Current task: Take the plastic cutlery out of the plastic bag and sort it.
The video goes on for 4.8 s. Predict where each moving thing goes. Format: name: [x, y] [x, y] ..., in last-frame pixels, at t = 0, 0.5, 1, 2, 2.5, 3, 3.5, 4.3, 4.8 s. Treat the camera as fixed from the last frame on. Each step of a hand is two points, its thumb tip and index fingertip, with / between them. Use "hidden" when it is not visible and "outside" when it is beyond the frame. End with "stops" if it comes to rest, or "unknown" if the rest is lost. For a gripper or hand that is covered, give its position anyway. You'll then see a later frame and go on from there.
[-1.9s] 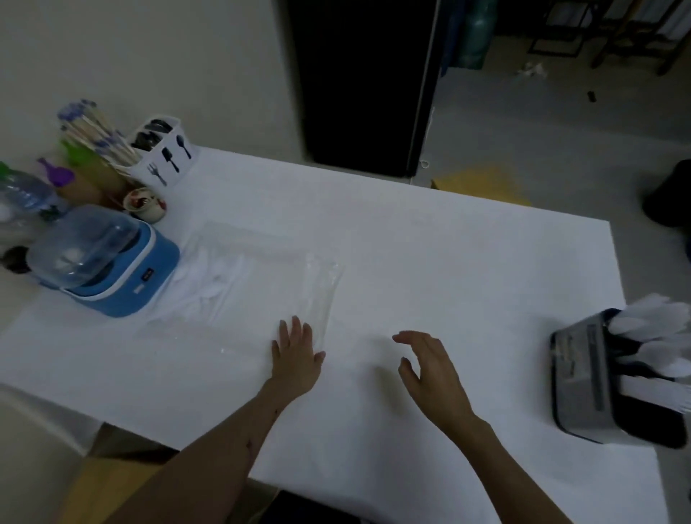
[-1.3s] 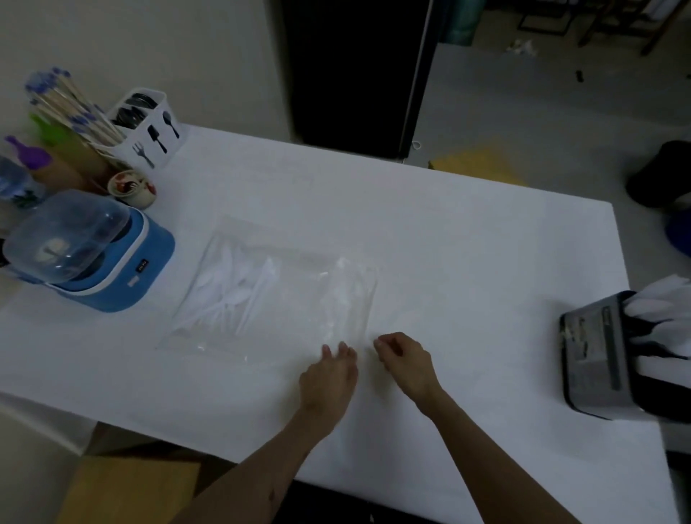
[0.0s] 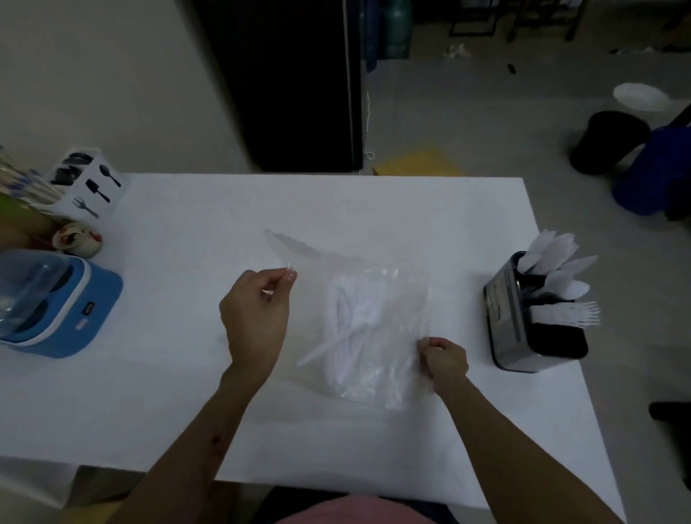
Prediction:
clear plastic bag: [348, 324] [337, 318] [324, 345] [320, 337] [324, 338] [326, 342] [337, 334] [332, 322] [318, 321]
bunch of white plastic cutlery: [348, 335] [364, 338] [366, 346] [383, 353] [382, 354] [385, 349] [375, 338] [386, 337] [395, 338]
left hand: [290, 273]/[289, 270] [279, 249]/[279, 251] [316, 328]/[279, 292] [405, 325]/[397, 339] [359, 298]/[364, 308] [356, 319]/[356, 316] [303, 289]/[305, 286] [296, 287]/[276, 272] [363, 352]/[362, 334]
right hand: [417, 340]/[418, 344] [407, 352]/[403, 350] [412, 351]/[411, 351] [398, 351]/[408, 350] [418, 351]/[435, 352] [419, 354]/[426, 351] [418, 354]/[424, 353] [387, 323]/[418, 344] [394, 326]/[410, 341]

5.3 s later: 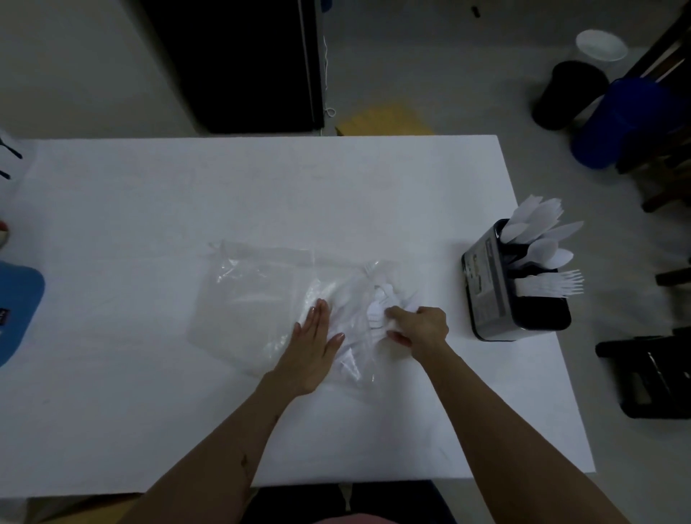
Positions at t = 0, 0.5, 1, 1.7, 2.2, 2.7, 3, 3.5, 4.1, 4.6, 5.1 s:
clear plastic bag: [292, 311] [269, 325] [269, 324] [257, 327] [257, 327] [256, 325] [256, 326] [256, 325] [253, 328] [252, 325] [255, 307]
bunch of white plastic cutlery: [373, 319] [375, 316] [366, 313] [371, 324] [371, 320] [370, 319] [373, 315] [378, 314] [398, 313] [404, 301] [404, 301]
left hand: [342, 335]/[322, 302] [315, 345]/[291, 315] [316, 337]/[304, 309] [298, 348]/[288, 316] [296, 348]/[286, 318] [296, 347]/[286, 318] [296, 346]/[287, 317] [297, 346]/[288, 318] [291, 345]/[285, 318] [248, 343]/[204, 350] [250, 326]/[251, 325]
right hand: [385, 311]/[396, 321] [399, 299]/[426, 301] [352, 310]/[367, 291] [402, 292]/[409, 288] [350, 351]/[342, 349] [373, 341]/[350, 340] [375, 362]/[344, 343] [370, 353]/[355, 348] [407, 349]/[379, 330] [335, 326]/[352, 335] [358, 315]/[355, 322]

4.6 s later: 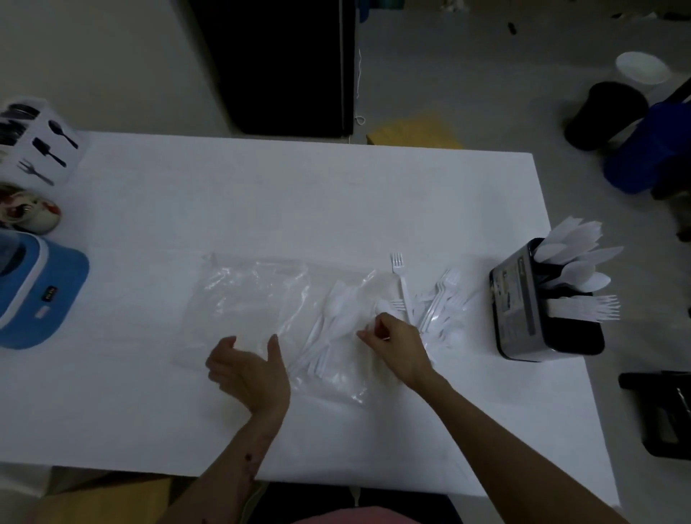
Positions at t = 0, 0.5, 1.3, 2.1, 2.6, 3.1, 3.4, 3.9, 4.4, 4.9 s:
clear plastic bag: [283, 322] [288, 305] [288, 314] [281, 318] [256, 318] [207, 313] [187, 312] [184, 307] stops
bunch of white plastic cutlery: [432, 313] [432, 313] [432, 313] [411, 322] [412, 324] [405, 318] [410, 321] [422, 314] stops
white plastic knife: hidden hidden hidden hidden hidden hidden hidden [370, 322] [354, 338] [330, 336]
left hand: [276, 340]/[234, 342] [282, 323]/[282, 322] [304, 347]/[263, 321] [330, 345]/[319, 314] [300, 345]/[287, 321] [307, 331]/[298, 299] [294, 345]/[287, 322] [373, 325]/[353, 321] [358, 338]/[349, 334] [337, 329]/[330, 335]
right hand: [361, 331]/[377, 341] [384, 322]/[380, 329] [371, 322]/[366, 316] [395, 364]/[366, 333] [407, 346]/[383, 327] [408, 354]/[375, 323] [425, 352]/[402, 319] [416, 347]/[408, 325] [400, 355]/[392, 331] [364, 330]/[375, 334]

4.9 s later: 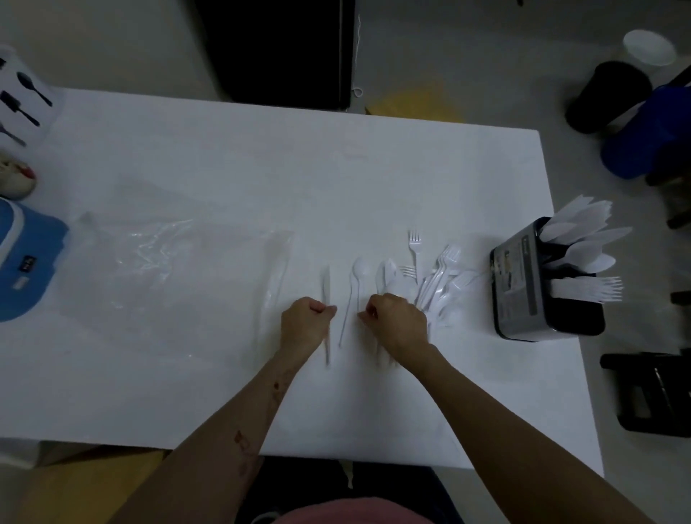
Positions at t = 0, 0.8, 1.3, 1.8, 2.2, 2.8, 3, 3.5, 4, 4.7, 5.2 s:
white plastic knife: [327, 313] [316, 324] [345, 315] [330, 319] [322, 321] [324, 322] [324, 320] [334, 316] [343, 322] [333, 323] [341, 315]
white plastic knife: [379, 313] [348, 303] [357, 312] [319, 316] [317, 318] hidden hidden hidden hidden hidden hidden
white plastic knife: hidden hidden hidden hidden hidden [391, 306] [393, 305] [361, 315] [350, 317] hidden hidden
white plastic knife: hidden hidden hidden hidden hidden hidden [384, 298] [384, 298] [384, 298] [386, 307] [354, 317]
white plastic spoon: hidden [391, 303] [391, 303] [388, 312] [364, 307] [355, 316] stops
left hand: [335, 306]/[327, 312] [321, 316]/[319, 310] [348, 311]/[350, 307] [331, 314]/[340, 311] [330, 307]/[334, 312] [334, 308]/[343, 312] [329, 308]/[340, 310] [345, 307]/[351, 304] [345, 311]/[356, 307] [341, 316]/[345, 311] [345, 306]/[357, 306]
right hand: [362, 308]/[373, 312] [351, 315]/[361, 320] [363, 323]/[367, 321] [381, 307]/[401, 312] [355, 300]/[368, 308] [389, 309]/[397, 319] [390, 306]/[397, 317] [360, 319]/[369, 321] [355, 319]/[357, 317] [390, 319]/[396, 325] [363, 327]/[360, 324]

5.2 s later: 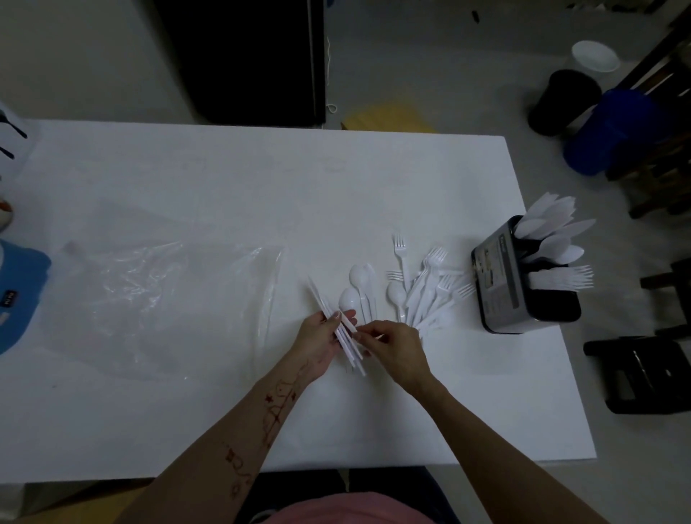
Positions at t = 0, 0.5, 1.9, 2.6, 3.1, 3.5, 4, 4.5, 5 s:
white plastic knife: [335, 324] [324, 311] [327, 324] [318, 325] [323, 325] [323, 323] [325, 322] [339, 316] [345, 321]
white plastic knife: [371, 303] [372, 302] [355, 302] hidden hidden hidden hidden hidden hidden
white plastic knife: hidden hidden hidden hidden hidden [381, 314] [381, 313] [357, 311] [367, 330]
white plastic spoon: [361, 296] [361, 296] [361, 296] [363, 301] [340, 312] [340, 312] [340, 312] hidden hidden
white plastic spoon: [398, 308] [398, 308] [398, 308] [398, 308] [399, 304] [386, 298] stops
left hand: [338, 315]/[350, 313] [337, 305]/[341, 300] [333, 316]/[336, 309] [325, 320]/[323, 311] [333, 318]/[334, 311] [332, 315]/[329, 308] [334, 314]/[334, 307] [352, 309]/[354, 303] [358, 313]/[363, 309]
right hand: [358, 334]/[354, 331] [364, 302]/[359, 301] [369, 322]/[371, 315] [378, 337]/[374, 326] [397, 342]/[393, 327] [405, 317]/[420, 311] [380, 318]/[391, 333] [370, 328]/[368, 319] [412, 323]/[423, 329]

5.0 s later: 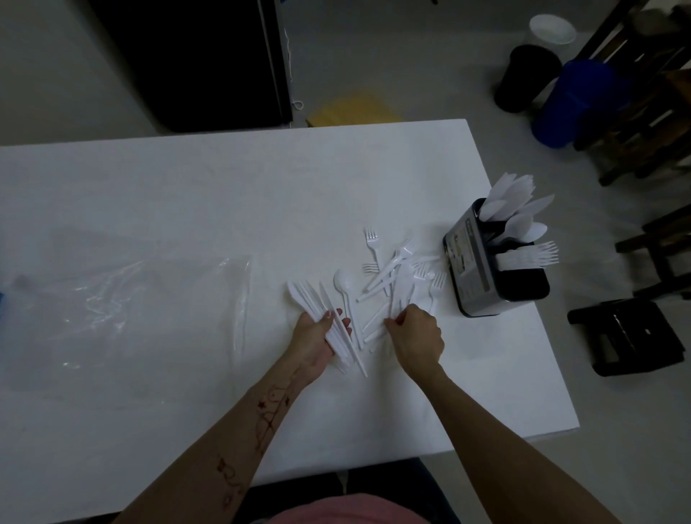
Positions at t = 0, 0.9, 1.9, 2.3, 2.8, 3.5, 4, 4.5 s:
white plastic knife: [321, 324] [321, 317] [307, 321] [318, 321] [330, 322] [330, 322] [329, 313] [416, 222]
white plastic knife: [399, 303] [348, 324] hidden hidden hidden hidden hidden hidden
white plastic knife: hidden hidden [397, 307] [391, 304] [363, 311] [357, 341] hidden hidden
white plastic knife: hidden hidden hidden hidden [388, 300] [390, 308] [354, 323] hidden
left hand: [333, 313]/[337, 310] [340, 311]/[340, 303] [326, 312]/[318, 307] [335, 315]/[329, 310] [347, 314]/[344, 307] [346, 311]/[340, 306] [346, 309]/[348, 303] [425, 251]/[422, 230]
right hand: [389, 317]/[401, 322] [363, 321]/[361, 325] [397, 313]/[413, 311] [397, 315]/[404, 317] [369, 324]/[378, 321] [399, 320]/[407, 319] [364, 328]/[364, 333] [429, 227]/[436, 211]

